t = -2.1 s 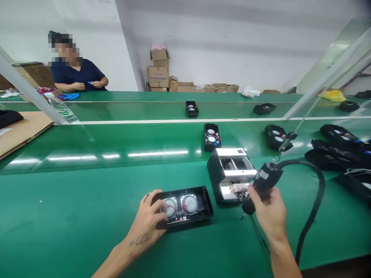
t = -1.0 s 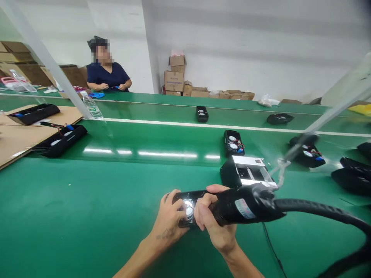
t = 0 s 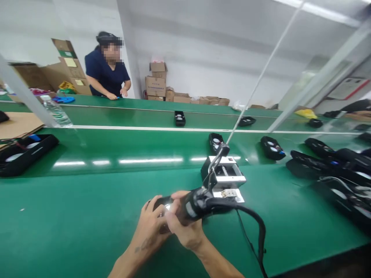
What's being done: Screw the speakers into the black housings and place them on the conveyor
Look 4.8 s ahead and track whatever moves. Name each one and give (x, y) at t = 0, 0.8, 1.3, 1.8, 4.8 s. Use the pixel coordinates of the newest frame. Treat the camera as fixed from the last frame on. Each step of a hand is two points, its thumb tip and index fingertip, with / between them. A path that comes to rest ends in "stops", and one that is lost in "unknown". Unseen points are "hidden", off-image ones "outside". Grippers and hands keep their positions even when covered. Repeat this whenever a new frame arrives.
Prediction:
black corded electric screwdriver: (191, 207) (270, 201) (236, 201) (221, 213) (250, 196)
black speaker housing: (171, 210) (187, 209) (186, 206) (186, 206) (179, 143)
black speaker housing: (26, 154) (26, 154) (26, 154) (26, 154) (157, 209)
left hand: (166, 226)/(172, 217) (183, 226)/(182, 225) (185, 228)/(184, 226) (186, 221)/(187, 226) unknown
right hand: (181, 208)/(186, 193) (236, 196)/(242, 186) (207, 201)/(213, 192) (191, 213)/(195, 207) (178, 204)/(176, 208)

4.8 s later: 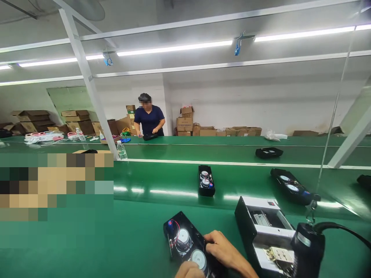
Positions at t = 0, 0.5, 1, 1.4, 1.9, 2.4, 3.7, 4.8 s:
black corded electric screwdriver: (306, 253) (306, 253) (306, 253) (306, 253) (306, 253) (306, 253) (306, 253) (325, 248)
black speaker housing: (190, 247) (208, 258) (207, 254) (205, 258) (204, 258) (203, 251) (208, 250) (220, 257)
right hand: (210, 252)/(207, 258) (226, 247)/(218, 242) (217, 265)/(210, 258) outside outside (203, 271)/(198, 253) (204, 277)/(198, 267) (286, 237)/(296, 241)

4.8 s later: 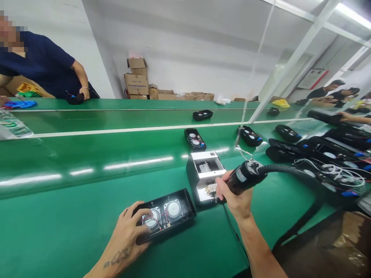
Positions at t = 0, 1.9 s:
black corded electric screwdriver: (241, 179) (267, 184)
left hand: (144, 235)/(148, 236) (151, 233)/(148, 232)
right hand: (218, 179)/(224, 179) (241, 173)/(248, 172)

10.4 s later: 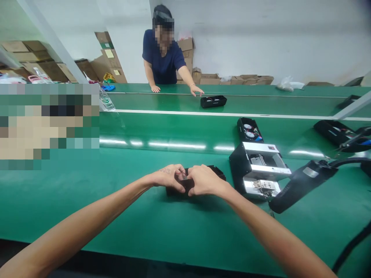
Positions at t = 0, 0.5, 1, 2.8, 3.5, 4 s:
black corded electric screwdriver: (301, 185) (304, 182) hidden hidden (322, 193) (237, 184)
black speaker housing: (195, 181) (198, 190) (197, 191) (196, 191) (203, 190) (200, 191)
left hand: (184, 194)/(183, 178) (183, 206)/(184, 204) (181, 203)/(183, 206) (182, 203)/(184, 205) (188, 205)/(190, 205) (195, 206)/(196, 205)
right hand: (190, 196)/(193, 189) (262, 188)/(282, 176) unknown

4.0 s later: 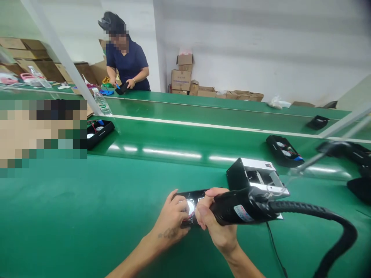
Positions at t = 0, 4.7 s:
black corded electric screwdriver: (239, 208) (309, 209)
black speaker housing: (196, 208) (236, 142)
black speaker housing: (97, 133) (192, 201)
left hand: (190, 226)/(192, 224) (159, 182)/(167, 180)
right hand: (202, 205)/(208, 195) (187, 225)/(189, 223)

